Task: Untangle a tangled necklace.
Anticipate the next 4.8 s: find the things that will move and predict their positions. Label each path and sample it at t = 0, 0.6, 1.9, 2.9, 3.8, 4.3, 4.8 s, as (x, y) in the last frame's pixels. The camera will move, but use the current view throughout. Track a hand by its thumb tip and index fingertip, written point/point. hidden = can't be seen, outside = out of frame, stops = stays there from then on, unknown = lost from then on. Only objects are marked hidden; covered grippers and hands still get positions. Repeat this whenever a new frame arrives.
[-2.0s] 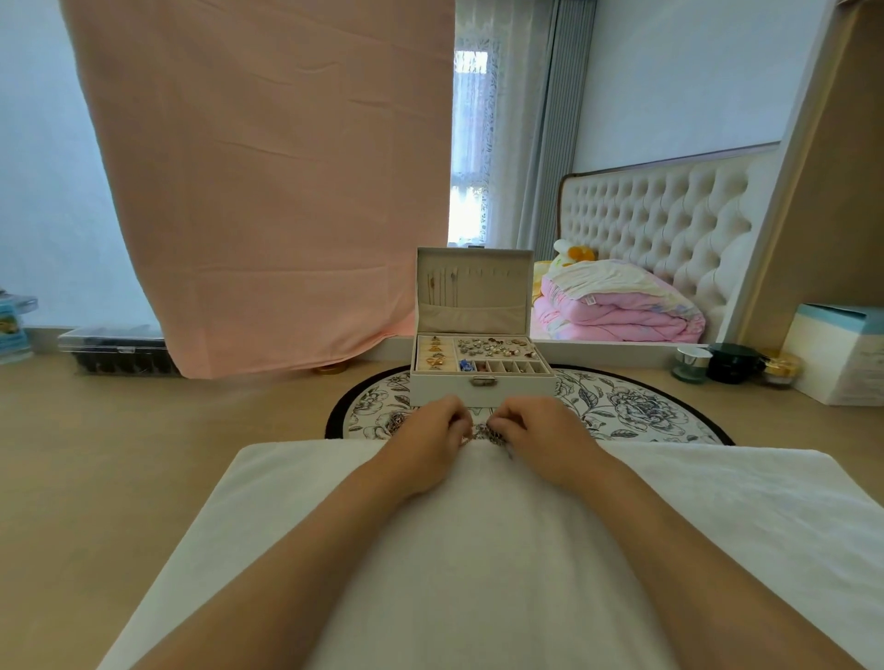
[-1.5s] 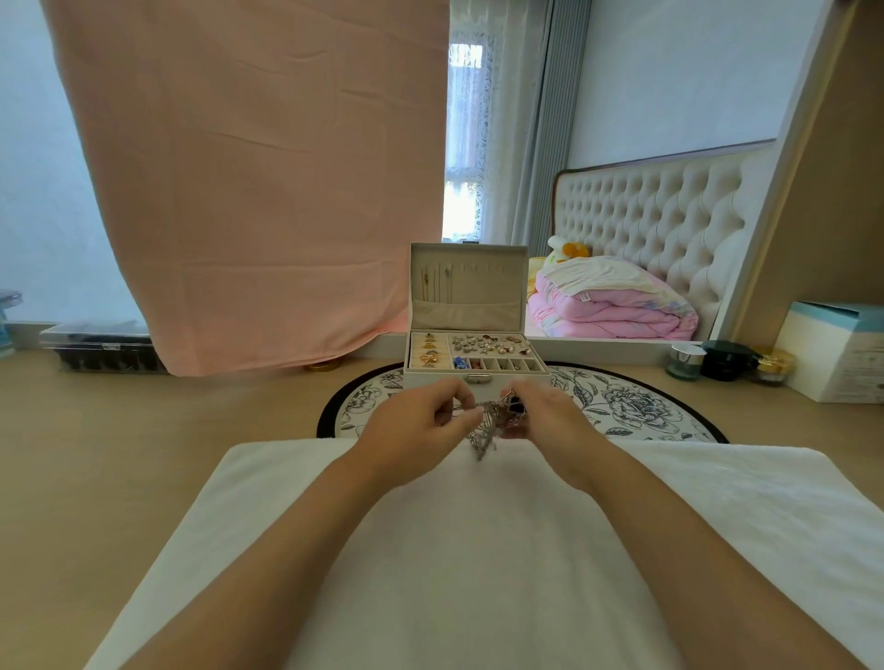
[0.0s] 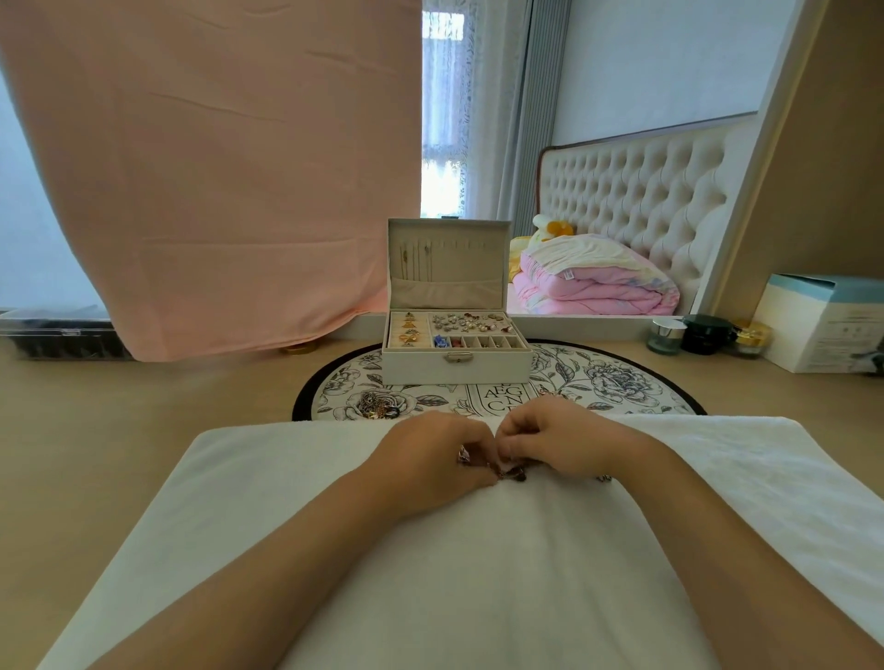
thin chain necklace: (490, 467) (466, 447) (431, 447) (441, 441) (411, 437) (452, 454) (426, 452)
silver chain necklace with heart charm: (517, 471) (534, 455) (539, 446) (601, 434) (497, 429) (604, 430) (512, 436)
left hand: (500, 474)/(496, 456) (457, 426)/(473, 419) (430, 410)/(439, 408) (425, 427)/(428, 432) (387, 424)/(374, 430) (451, 442)/(454, 435) (393, 390)/(389, 411)
right hand: (500, 448)/(498, 460) (526, 419)/(512, 389) (523, 373)/(519, 378) (462, 452)/(461, 446) (537, 406)/(538, 415) (479, 437)/(470, 439) (517, 391)/(513, 399)

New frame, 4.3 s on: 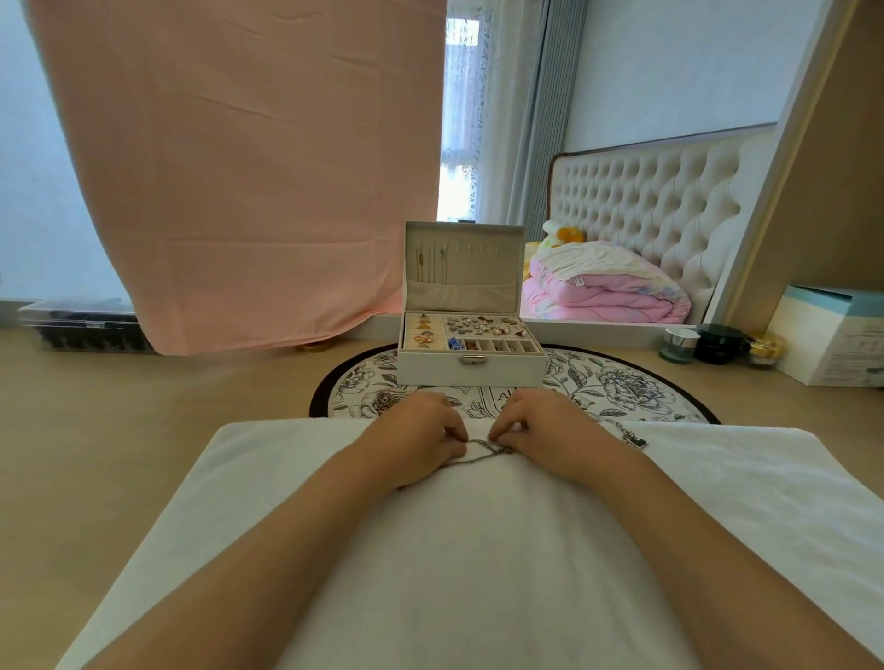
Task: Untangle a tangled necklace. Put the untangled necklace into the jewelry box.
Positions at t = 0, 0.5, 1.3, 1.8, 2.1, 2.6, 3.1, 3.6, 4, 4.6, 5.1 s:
thin chain necklace: (467, 455) (441, 451) (462, 427) (446, 433) (427, 420) (472, 346) (466, 262) (459, 279) (455, 281) (459, 270) (461, 261)
silver chain necklace with heart charm: (622, 435) (529, 438) (510, 432) (503, 432) (558, 411) (558, 411) hidden hidden hidden hidden hidden
left hand: (466, 443)/(469, 436) (411, 389)/(406, 410) (444, 398)/(449, 411) (449, 412)/(457, 420) (461, 358)/(470, 357) (457, 279)/(442, 299) (454, 202)/(455, 216) (451, 232)/(444, 251) (452, 252)/(446, 271) (448, 263)/(451, 261) (440, 283)/(442, 278)
right hand: (494, 439)/(485, 441) (533, 394)/(528, 402) (518, 430)/(528, 438) (508, 425)/(487, 404) (470, 376)/(457, 382) (485, 292)/(496, 308) (478, 212)/(477, 222) (462, 230)/(469, 240) (456, 258)/(469, 270) (455, 300)/(458, 302) (463, 244)/(462, 252)

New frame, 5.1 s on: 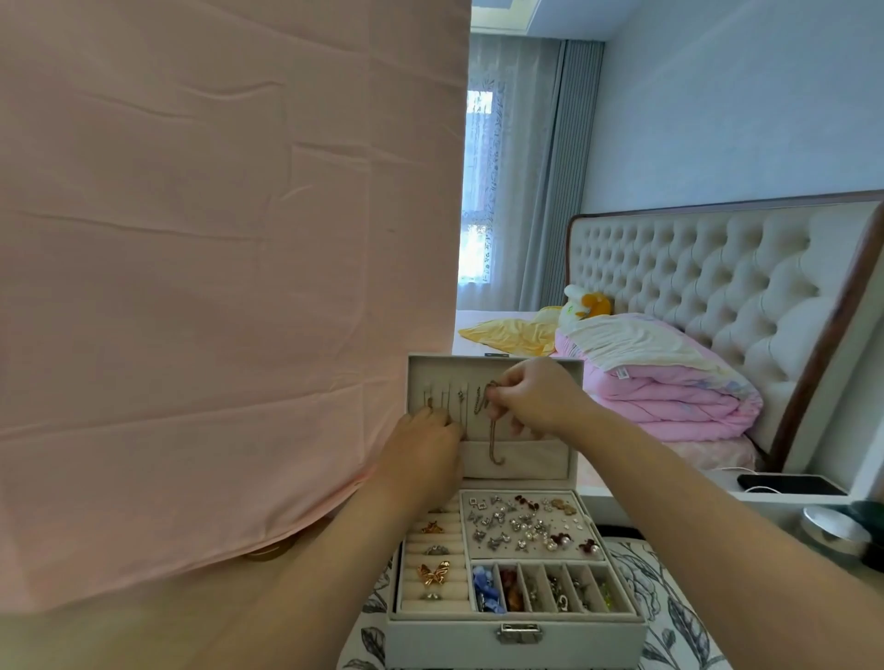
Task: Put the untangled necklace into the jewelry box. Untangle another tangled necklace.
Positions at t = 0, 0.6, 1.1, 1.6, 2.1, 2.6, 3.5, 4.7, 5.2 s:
thin chain necklace: (490, 421) (482, 413) (478, 406) stops
silver chain necklace with heart charm: hidden hidden hidden hidden hidden hidden hidden outside (808, 610)
left hand: (458, 448)/(461, 433) (464, 458)/(469, 435) (501, 491)/(504, 458) outside outside outside (488, 586)/(510, 620) (724, 375)/(734, 386) (656, 404)/(657, 422)
right hand: (494, 393)/(493, 407) (487, 438)/(477, 436) (520, 495)/(502, 487) outside outside outside outside/(497, 634) (725, 397)/(752, 424) (643, 397)/(641, 414)

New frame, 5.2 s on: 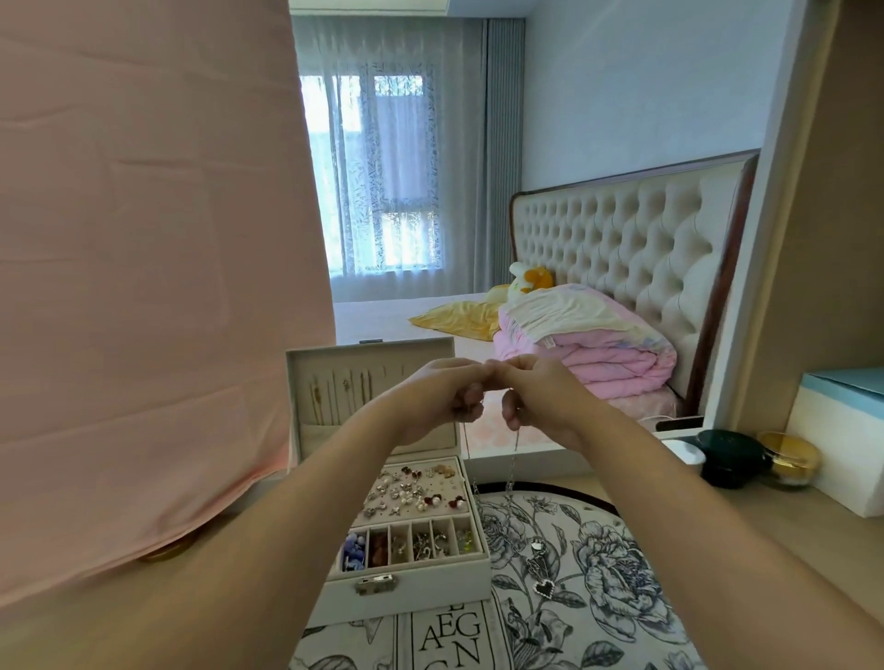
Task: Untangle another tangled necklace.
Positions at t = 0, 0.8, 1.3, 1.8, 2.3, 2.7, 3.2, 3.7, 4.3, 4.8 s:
silver chain necklace with heart charm: (521, 518) (495, 487) (496, 501) (476, 469) (482, 483) (436, 400) (434, 429) (438, 395) (438, 381) (440, 385)
left hand: (494, 369)/(497, 385) (418, 368)/(420, 383) (430, 382)/(425, 407) (423, 427)/(424, 406) (420, 437)/(417, 411) (416, 425)/(420, 420) (410, 429)/(418, 417) (407, 432)/(414, 411) (409, 432)/(413, 414) (393, 446)/(401, 413)
right hand: (483, 364)/(489, 379) (442, 363)/(443, 378) (443, 375)/(449, 389) (482, 491)/(485, 486) (495, 488)/(510, 512) (432, 365)/(434, 368) (425, 410)/(414, 416) (431, 421)/(437, 435) (429, 402)/(424, 401) (417, 432)/(401, 415)

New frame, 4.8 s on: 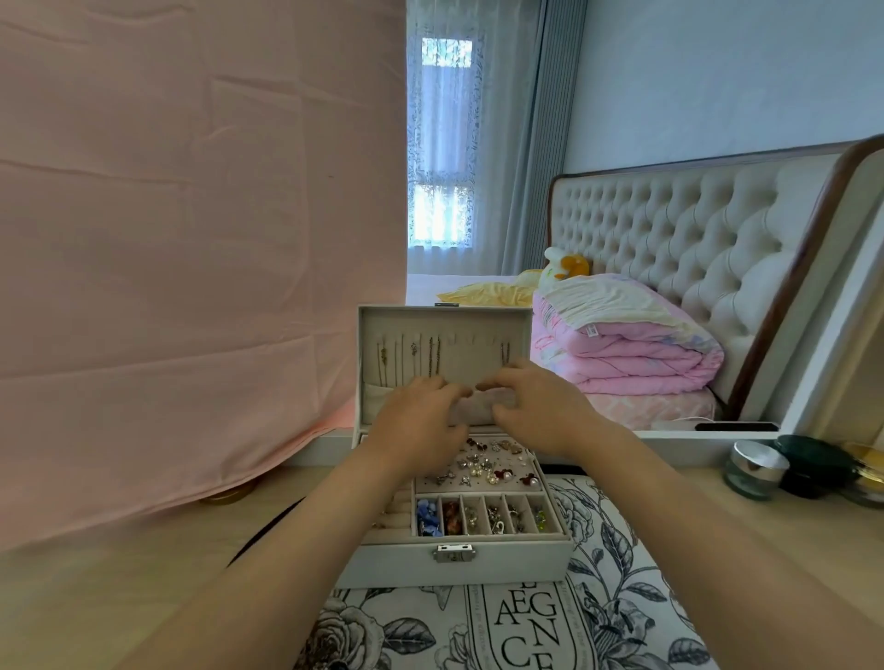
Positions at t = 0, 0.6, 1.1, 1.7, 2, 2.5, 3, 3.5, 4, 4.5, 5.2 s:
tangled gold necklace with pendants: hidden outside outside (448, 644) (424, 652) (433, 669) (437, 650) outside outside outside outside
left hand: (465, 416)/(473, 383) (321, 604)/(343, 593) (348, 665)/(369, 630) (417, 637)/(430, 596) (410, 640)/(410, 636) (425, 594)/(428, 607) (434, 633)/(428, 629) outside outside outside outside
right hand: (494, 404)/(474, 385) (346, 649)/(332, 625) outside/(395, 656) (478, 629)/(450, 595) (435, 653)/(433, 642) (431, 626)/(431, 629) (493, 562)/(480, 612) outside outside outside outside

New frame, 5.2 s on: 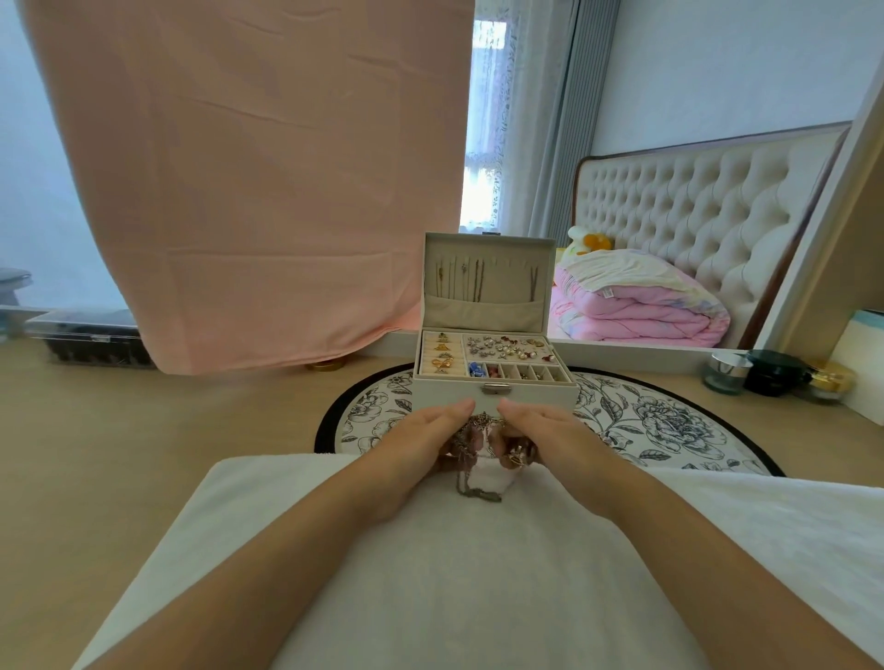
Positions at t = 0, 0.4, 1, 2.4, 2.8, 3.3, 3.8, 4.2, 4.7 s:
tangled gold necklace with pendants: (483, 450) (452, 448) (483, 476) (505, 454) (476, 446) (471, 459) (491, 446) (487, 462) (491, 439)
left hand: (483, 396)/(493, 431) (458, 400)/(454, 417) (466, 442)/(491, 436) (487, 430)/(495, 434) (455, 403)/(471, 413) (466, 399)/(475, 407) (464, 403)/(468, 415) (464, 414)/(467, 426) (478, 429)/(485, 433)
right hand: (498, 402)/(489, 444) (503, 437)/(497, 442) (520, 481)/(508, 476) (500, 424)/(492, 431) (507, 439)/(498, 434) (483, 455)/(483, 449) (505, 420)/(501, 425) (496, 455)/(521, 445) (507, 451)/(506, 444)

